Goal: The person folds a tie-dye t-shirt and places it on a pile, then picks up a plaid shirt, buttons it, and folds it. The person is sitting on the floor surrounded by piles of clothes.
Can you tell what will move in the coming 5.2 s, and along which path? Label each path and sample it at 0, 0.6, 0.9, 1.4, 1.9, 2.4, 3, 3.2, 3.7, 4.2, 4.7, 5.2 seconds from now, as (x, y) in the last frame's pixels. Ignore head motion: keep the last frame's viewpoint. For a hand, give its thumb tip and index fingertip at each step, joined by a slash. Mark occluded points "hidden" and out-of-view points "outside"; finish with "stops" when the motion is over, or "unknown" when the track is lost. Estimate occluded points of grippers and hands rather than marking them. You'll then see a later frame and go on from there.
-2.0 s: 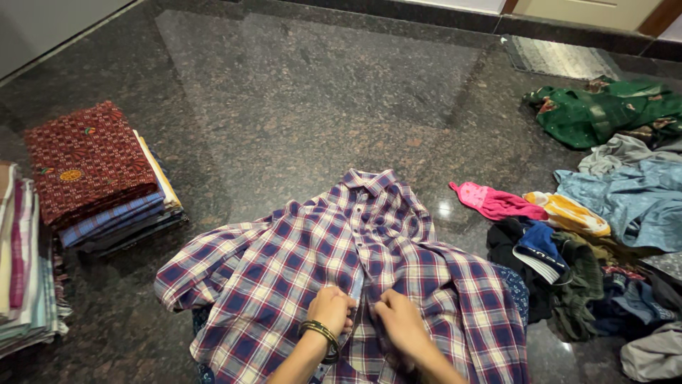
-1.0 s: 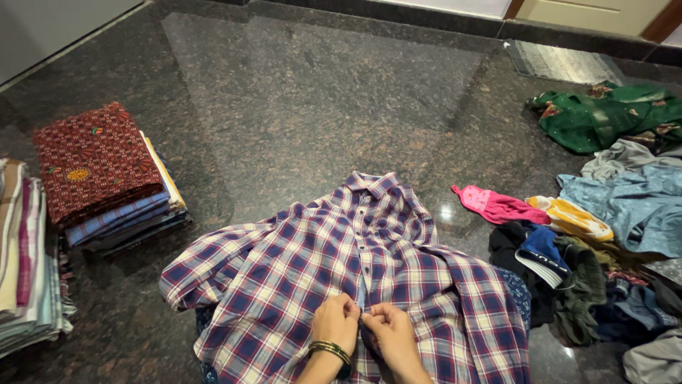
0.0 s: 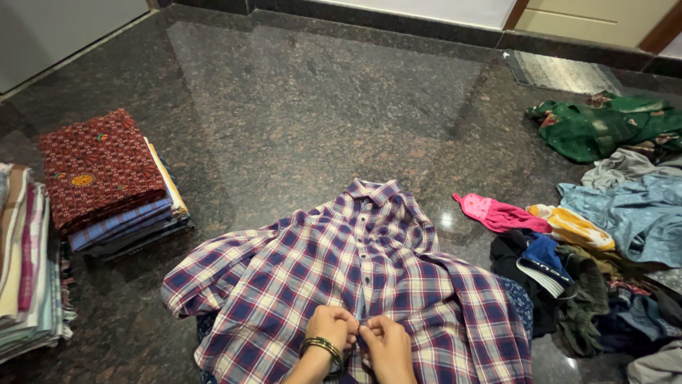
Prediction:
left hand: (353, 320)/(357, 324) (354, 318)/(357, 320) (355, 317)/(356, 321) (360, 314)/(361, 318) (359, 313)/(361, 316) (358, 308)/(360, 310) (362, 306)/(361, 311) (361, 301)/(363, 303) (366, 299)/(357, 301) (364, 296)/(355, 303) (363, 297)/(359, 309) (361, 301)/(356, 304)
right hand: (364, 327)/(368, 328) (366, 320)/(368, 321) (368, 319)/(375, 322) (370, 317)/(367, 314) (372, 316)/(370, 312) (377, 309)/(368, 310) (363, 313)/(365, 310) (363, 313)/(366, 309) (367, 308)/(367, 304) (365, 310)/(367, 305) stops

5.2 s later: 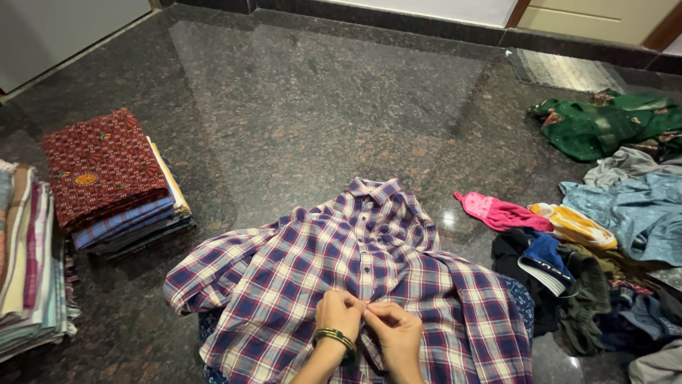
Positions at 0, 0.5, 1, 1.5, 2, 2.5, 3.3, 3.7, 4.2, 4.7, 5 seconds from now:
left hand: (362, 300)/(357, 304) (357, 300)/(359, 304) (357, 307)/(359, 309) (359, 296)/(358, 302) (359, 296)/(354, 300) (358, 303)/(352, 308) (358, 304)/(358, 307) (357, 302)/(358, 305) (360, 297)/(361, 304) (360, 290)/(358, 290) (364, 287)/(361, 290)
right hand: (367, 313)/(367, 308) (368, 309)/(367, 303) (364, 310)/(367, 305) (369, 303)/(363, 301) (365, 306)/(363, 305) (370, 305)/(377, 308) (365, 310)/(366, 308) (372, 307)/(365, 306) (365, 308)/(367, 304) (364, 306)/(374, 297) (372, 296)/(375, 291)

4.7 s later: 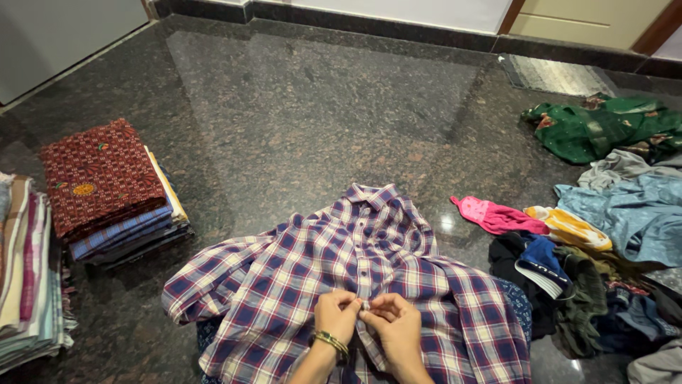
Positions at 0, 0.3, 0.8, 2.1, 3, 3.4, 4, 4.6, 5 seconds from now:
left hand: (359, 299)/(357, 299) (363, 296)/(360, 299) (322, 261)/(308, 245) (360, 315)/(357, 299) (367, 335)/(363, 329) (359, 304)/(359, 301) (366, 311)/(360, 309) (364, 316)/(360, 313) (366, 319)/(364, 307)
right hand: (364, 315)/(373, 305) (371, 305)/(374, 300) (401, 286)/(413, 262) (416, 290)/(423, 274) (397, 322)/(393, 309) (375, 321)/(380, 308) (376, 319)/(386, 324) (385, 326)/(384, 320) (381, 320)/(383, 322)

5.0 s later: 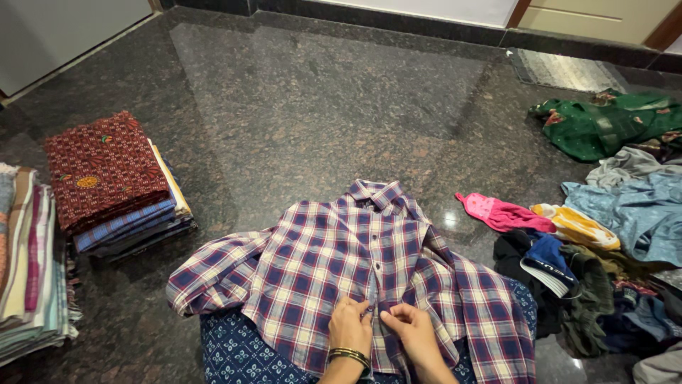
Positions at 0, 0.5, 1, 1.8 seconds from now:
left hand: (368, 315)/(366, 303) (368, 309)/(363, 309) (369, 314)/(368, 309) (362, 302)/(364, 300)
right hand: (384, 316)/(386, 318) (373, 318)/(380, 316) (375, 318)/(377, 314) (370, 307)/(372, 305)

